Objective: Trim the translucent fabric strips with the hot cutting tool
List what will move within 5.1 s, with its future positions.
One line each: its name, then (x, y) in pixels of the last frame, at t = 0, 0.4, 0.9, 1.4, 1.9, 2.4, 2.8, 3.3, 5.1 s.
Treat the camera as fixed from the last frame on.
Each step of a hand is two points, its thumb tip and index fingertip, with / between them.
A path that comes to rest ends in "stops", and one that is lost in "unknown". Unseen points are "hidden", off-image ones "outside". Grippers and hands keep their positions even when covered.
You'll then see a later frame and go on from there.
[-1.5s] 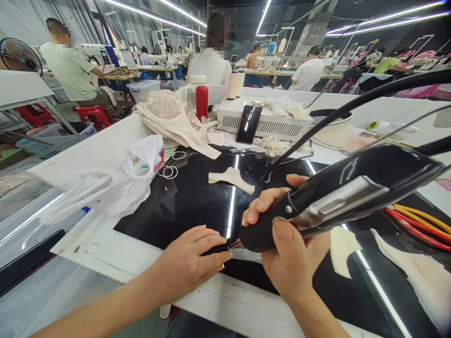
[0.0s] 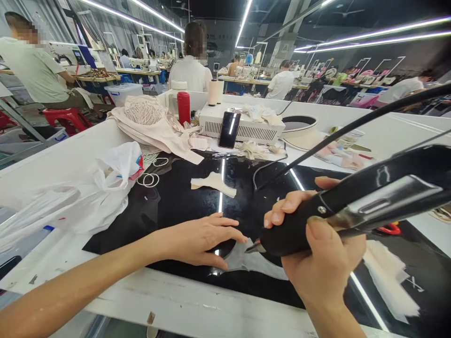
black hot cutting tool: (359, 202) (345, 199) (334, 199) (337, 211) (341, 211) (345, 220) (342, 229) (368, 220) (362, 209)
translucent fabric piece: (248, 259) (248, 259) (245, 260) (242, 264) (242, 263) (239, 264) (234, 264) (240, 256) (235, 238)
left hand: (228, 270)/(249, 245) (233, 283)/(249, 245) (234, 289)/(251, 243) (233, 292)/(250, 247) (233, 294)/(252, 247) (233, 297)/(252, 245) (233, 297)/(253, 248) (231, 295)/(249, 248) (208, 223)/(228, 232)
right hand: (306, 210)/(321, 183) (294, 209)/(308, 183) (288, 211)/(302, 185) (288, 224)/(301, 193) (293, 225)/(306, 193) (294, 233)/(301, 196) (293, 251)/(295, 204) (312, 240)/(318, 199) (314, 223)/(320, 212)

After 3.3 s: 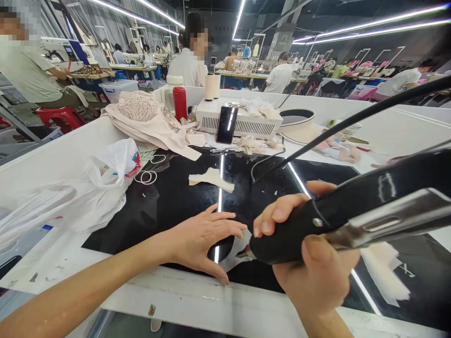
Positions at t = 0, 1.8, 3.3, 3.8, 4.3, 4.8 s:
black hot cutting tool: (359, 208) (355, 199) (348, 192) (340, 195) (340, 199) (336, 198)
translucent fabric piece: (238, 250) (233, 232) (233, 239) stops
left hand: (230, 287)/(247, 241) (206, 219)/(226, 226) (237, 282)/(246, 240) (235, 280)/(228, 253) (232, 280)/(219, 259) (230, 280)/(218, 262)
right hand: (304, 229)/(311, 190) (308, 213)/(314, 203) (292, 204)/(306, 179) (285, 203)/(304, 180) (285, 211)/(298, 183) (282, 211)/(296, 184)

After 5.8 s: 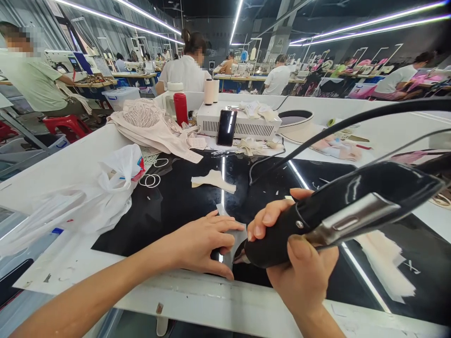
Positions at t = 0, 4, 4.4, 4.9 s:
black hot cutting tool: (340, 211) (417, 241) (389, 233) (377, 218)
translucent fabric piece: (235, 240) (241, 252) (241, 252) (233, 250)
left hand: (236, 283)/(238, 262) (219, 130)/(214, 126) (215, 173)/(227, 164) (229, 231)/(235, 232)
right hand: (285, 227)/(293, 196) (363, 247)/(353, 215) (343, 235)/(335, 206) (324, 224)/(328, 190)

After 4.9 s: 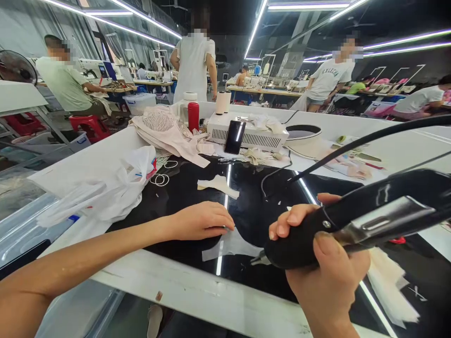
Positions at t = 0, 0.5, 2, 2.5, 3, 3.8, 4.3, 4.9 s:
black hot cutting tool: (359, 223) (322, 199) (305, 202) (306, 197) (306, 205) (335, 206) (328, 206) (327, 207)
translucent fabric piece: (232, 245) (234, 245) hidden hidden (245, 237) (236, 237) stops
left hand: (229, 232)/(235, 235) (227, 257)/(239, 250) unknown
right hand: (312, 225)/(321, 198) (280, 209)/(292, 188) (268, 212)/(296, 215) (273, 208)/(295, 207) (268, 211)/(286, 204) (285, 214)/(300, 192) (278, 215)/(295, 195) (278, 217)/(295, 195)

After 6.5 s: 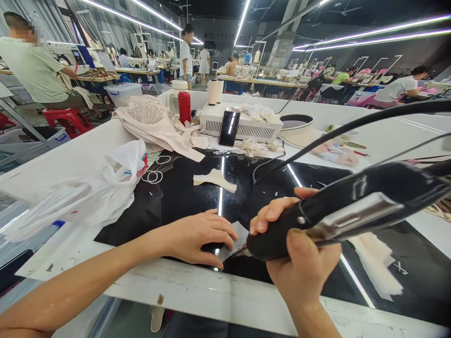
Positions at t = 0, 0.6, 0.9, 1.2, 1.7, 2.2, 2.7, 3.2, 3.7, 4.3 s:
black hot cutting tool: (345, 208) (356, 205) (350, 206) (346, 208) (367, 204) (372, 208) (372, 209) (386, 205) (382, 208) (407, 208)
left hand: (226, 269)/(234, 257) (230, 266)/(241, 255) (229, 266)/(239, 256) (229, 266)/(238, 256) (227, 266)/(237, 258) (225, 264)/(237, 259) (235, 253)/(248, 243) (246, 248)/(263, 245) (246, 249)/(261, 243) (251, 252)/(269, 246)
right hand: (285, 218)/(299, 193) (294, 214)/(310, 189) (291, 216)/(306, 191) (286, 217)/(303, 193) (301, 212)/(318, 188) (311, 212)/(329, 192) (311, 212)/(329, 191) (321, 210)/(337, 189) (321, 210)/(338, 191) (339, 211)/(357, 192)

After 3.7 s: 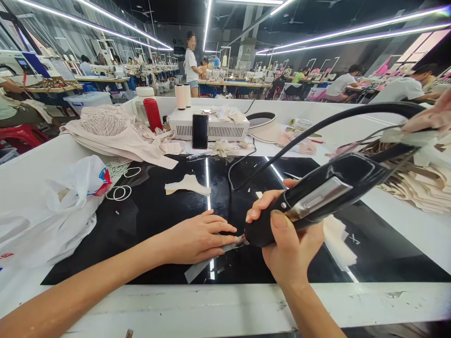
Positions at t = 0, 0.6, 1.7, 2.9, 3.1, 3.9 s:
black hot cutting tool: (314, 197) (332, 195) (312, 179) stops
translucent fabric piece: (214, 253) (215, 253) (213, 250) (190, 184) stops
left hand: (223, 253)/(238, 243) (229, 255)/(245, 245) (212, 242)/(211, 241) (187, 184)/(185, 178) (187, 187)/(185, 180) (208, 227)/(202, 230)
right hand: (269, 207)/(285, 185) (284, 205)/(299, 184) (231, 256)/(232, 230) (193, 185)/(196, 182) (193, 187)/(197, 183) (278, 238)/(274, 236)

